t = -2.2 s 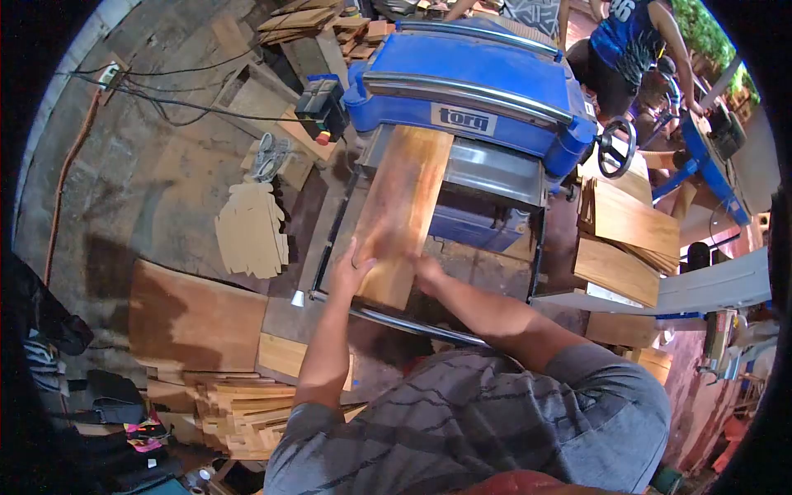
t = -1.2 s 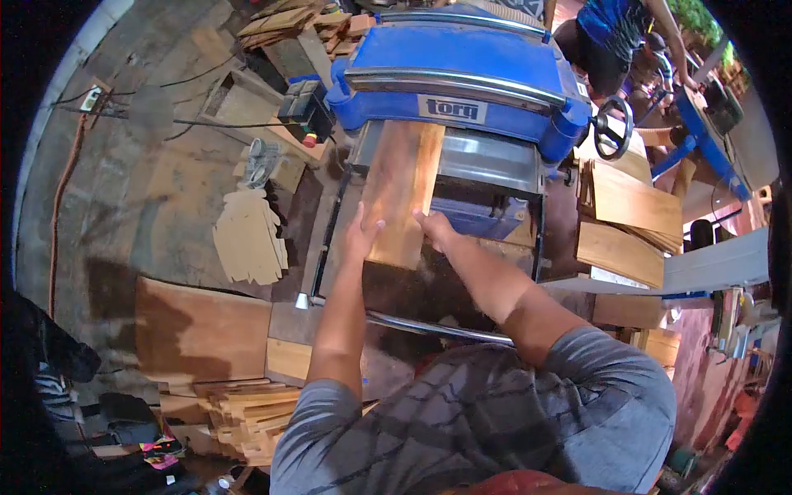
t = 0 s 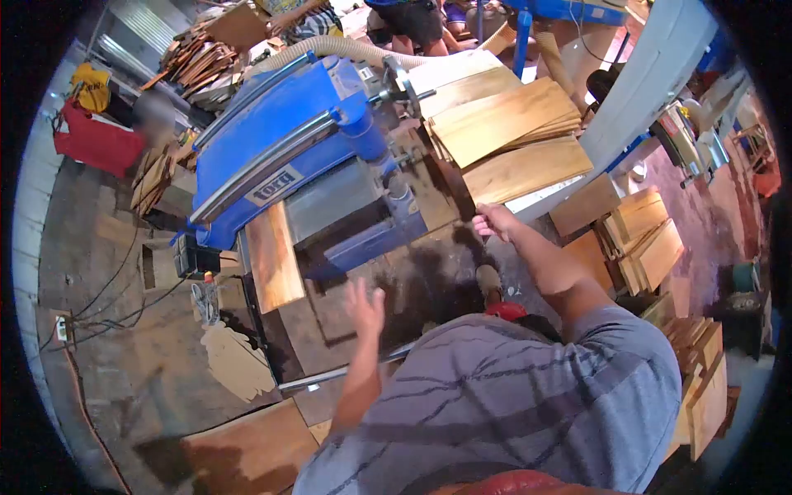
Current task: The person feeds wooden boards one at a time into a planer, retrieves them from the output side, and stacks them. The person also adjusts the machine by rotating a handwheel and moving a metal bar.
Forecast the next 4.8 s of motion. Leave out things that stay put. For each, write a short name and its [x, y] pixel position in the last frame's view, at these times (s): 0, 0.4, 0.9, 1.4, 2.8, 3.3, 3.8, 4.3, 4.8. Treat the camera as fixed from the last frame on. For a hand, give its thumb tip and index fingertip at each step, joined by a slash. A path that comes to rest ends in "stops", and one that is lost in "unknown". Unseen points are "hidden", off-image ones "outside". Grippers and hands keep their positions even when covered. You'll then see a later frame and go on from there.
light wooden board: [501, 120] [507, 118] [512, 132] [412, 150] [282, 341] [277, 315] [272, 304] [273, 294] [266, 288]
left hand: [381, 293]/[361, 278] [446, 301]/[434, 306] [433, 252]/[417, 239] [384, 242]/[383, 250] [285, 370]/[289, 380] [277, 344]/[279, 353] [271, 331]/[276, 342] [267, 316]/[269, 325] [262, 303]/[266, 316]
right hand: [477, 204]/[476, 213] [486, 143]/[486, 153] [504, 175]/[498, 176] [460, 273]/[442, 261] [394, 278]/[394, 267] [396, 274]/[396, 266] stops

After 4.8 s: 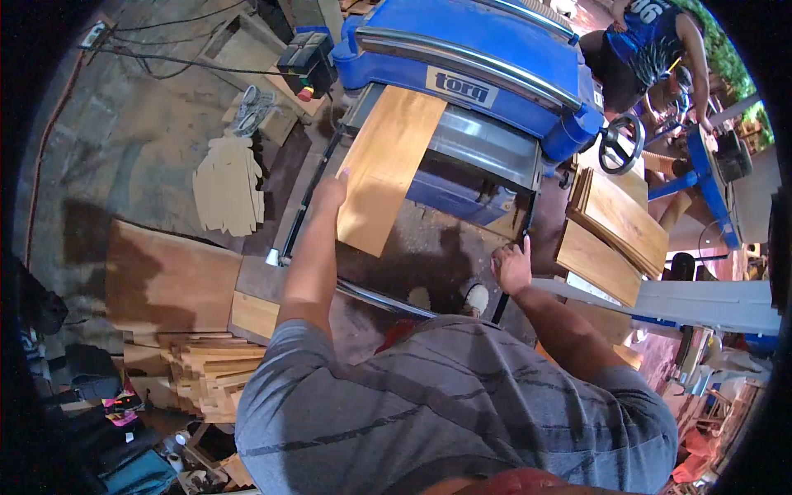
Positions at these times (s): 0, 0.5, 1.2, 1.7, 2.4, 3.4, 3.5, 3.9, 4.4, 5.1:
light wooden board: [386, 165] [392, 157] [394, 142] [404, 133] [421, 108] stops
wooden board with oval grain knot: [624, 219] [624, 219] [624, 219] [624, 219] [641, 225] [647, 229] [649, 231] [647, 249] [616, 259] [461, 223]
left hand: [347, 169]/[331, 180] [356, 156]/[341, 170] [382, 145]/[374, 132] [423, 170]/[408, 143] [523, 263]/[511, 257] [521, 264]/[511, 259] [522, 265]/[511, 260] [580, 249]/[567, 232] [581, 250]/[579, 246] [331, 281]/[328, 283]
right hand: [497, 262]/[497, 258] [495, 266]/[497, 259] [501, 265]/[504, 262] [494, 267]/[496, 258] [593, 216]/[588, 197] [598, 238]/[596, 234] [600, 241]/[600, 235] [599, 297]/[601, 288] [610, 281]/[623, 273] [487, 248]/[475, 236]

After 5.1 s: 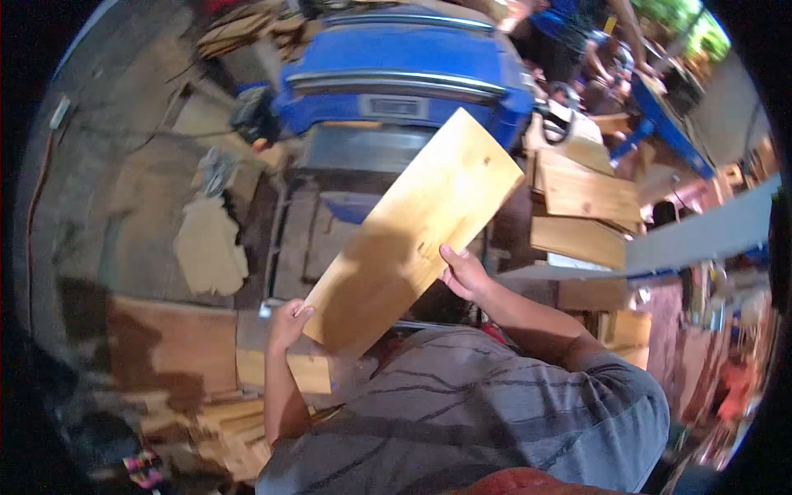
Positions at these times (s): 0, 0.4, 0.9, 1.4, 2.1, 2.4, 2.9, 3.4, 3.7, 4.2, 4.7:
wooden board with oval grain knot: [415, 229] [339, 246] [345, 206] [339, 192] [347, 180] [341, 177] [344, 152] stops
left hand: [310, 310]/[308, 313] [294, 315]/[296, 319] [298, 260]/[303, 270] [293, 231]/[293, 244] [306, 210]/[301, 217] [310, 222]/[315, 222] [339, 300]/[330, 305] [333, 294]/[327, 300] [334, 292]/[326, 299] [333, 289]/[325, 297] [406, 300]/[398, 306]
right hand: [443, 246]/[430, 238] [364, 215]/[355, 217] [426, 251]/[428, 254] [447, 283]/[454, 276] [447, 284]/[456, 280] [445, 283]/[455, 280] [447, 283]/[455, 280] [451, 286]/[459, 283] [452, 285]/[460, 281] [459, 276]/[461, 273] [564, 218]/[557, 223]

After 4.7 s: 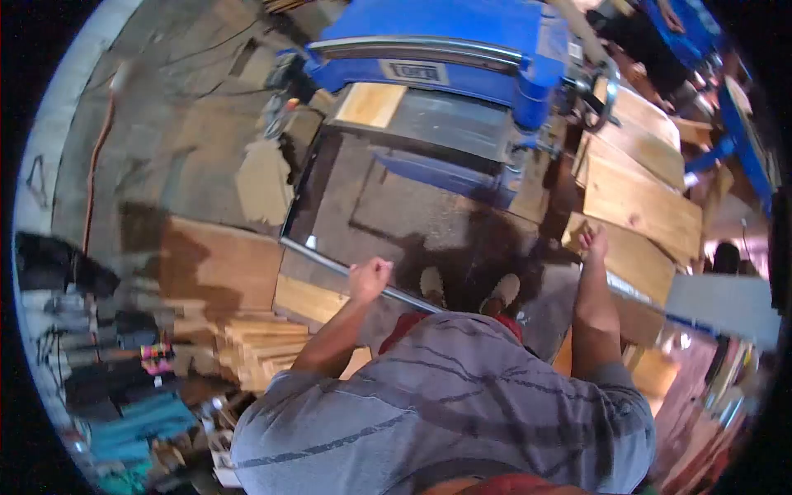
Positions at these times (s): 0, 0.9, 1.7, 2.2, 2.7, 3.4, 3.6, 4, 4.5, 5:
wooden board with dark round knot: [642, 208] [650, 223] [423, 149] [337, 209] [355, 201] [351, 169] [351, 164] [351, 159] [360, 149] [365, 140]
left hand: [389, 265]/[383, 269] [406, 262]/[398, 269] [343, 221]/[355, 213] [318, 229]/[325, 231] [330, 215]/[333, 210] [332, 264]/[330, 235] [330, 247]/[333, 220] [327, 222]/[340, 205] [335, 205]/[349, 185] [336, 193]/[354, 170]
right hand: [602, 223]/[594, 226] [623, 238]/[613, 235] [398, 288]/[410, 273] [345, 276]/[358, 270] [362, 255]/[366, 257] [353, 219]/[353, 220] [351, 211]/[346, 215] [355, 213]/[357, 217] [441, 251]/[454, 249] [446, 248]/[455, 249]

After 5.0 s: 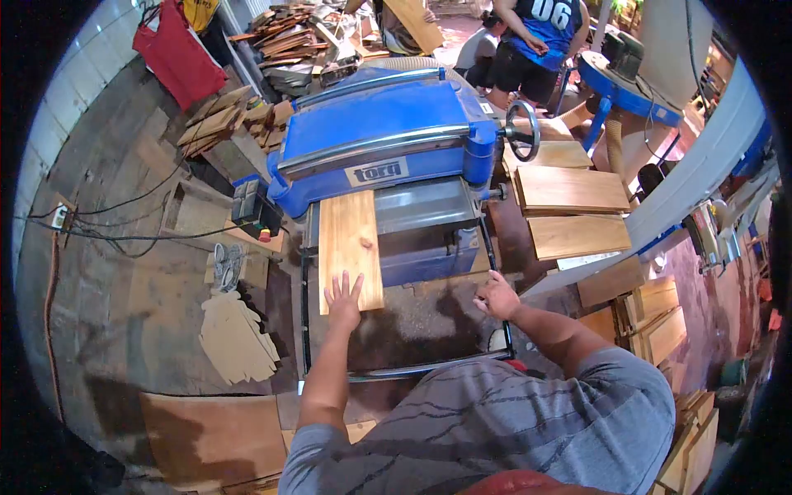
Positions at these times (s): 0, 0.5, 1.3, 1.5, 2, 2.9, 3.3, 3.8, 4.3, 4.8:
wooden board with dark round knot: [349, 251] [349, 243] [344, 232] [336, 221] [336, 221] [336, 221] [336, 221] [336, 221] hidden hidden
left hand: [350, 306]/[362, 276] [347, 292]/[358, 259] [374, 286]/[362, 242] [402, 281]/[388, 250] [495, 250]/[484, 232] [489, 252]/[479, 247] stops
right hand: [476, 301]/[482, 299] [477, 300]/[482, 299] [480, 302]/[482, 299] [479, 306]/[481, 303] [556, 217]/[551, 222] [560, 202]/[555, 210] [562, 202]/[559, 209] [563, 205]/[561, 211] [564, 205]/[563, 209] [588, 209]/[586, 213]

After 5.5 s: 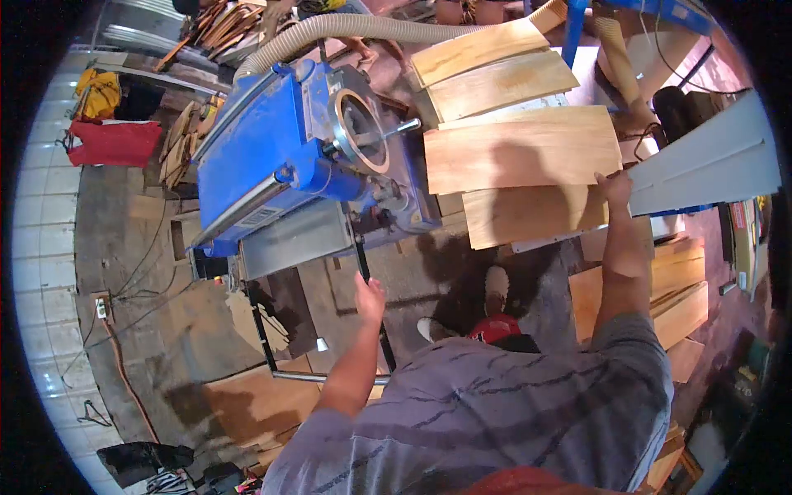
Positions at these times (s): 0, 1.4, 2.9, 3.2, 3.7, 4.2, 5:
reddish straight-grained wooden board: [522, 148] [371, 355] [263, 339] [257, 328] [255, 313] [255, 309] [263, 279]
left hand: [372, 280]/[362, 271] [360, 363]/[371, 344] [302, 363]/[285, 344] [308, 372]/[292, 351] [288, 344]/[279, 325] [283, 333]/[275, 313] [377, 276]/[356, 261]
right hand: [597, 177]/[618, 174] [451, 429]/[467, 413] [307, 364]/[304, 363] [299, 343]/[296, 340] [291, 321]/[292, 324] [354, 352]/[355, 348] [456, 168]/[458, 151]

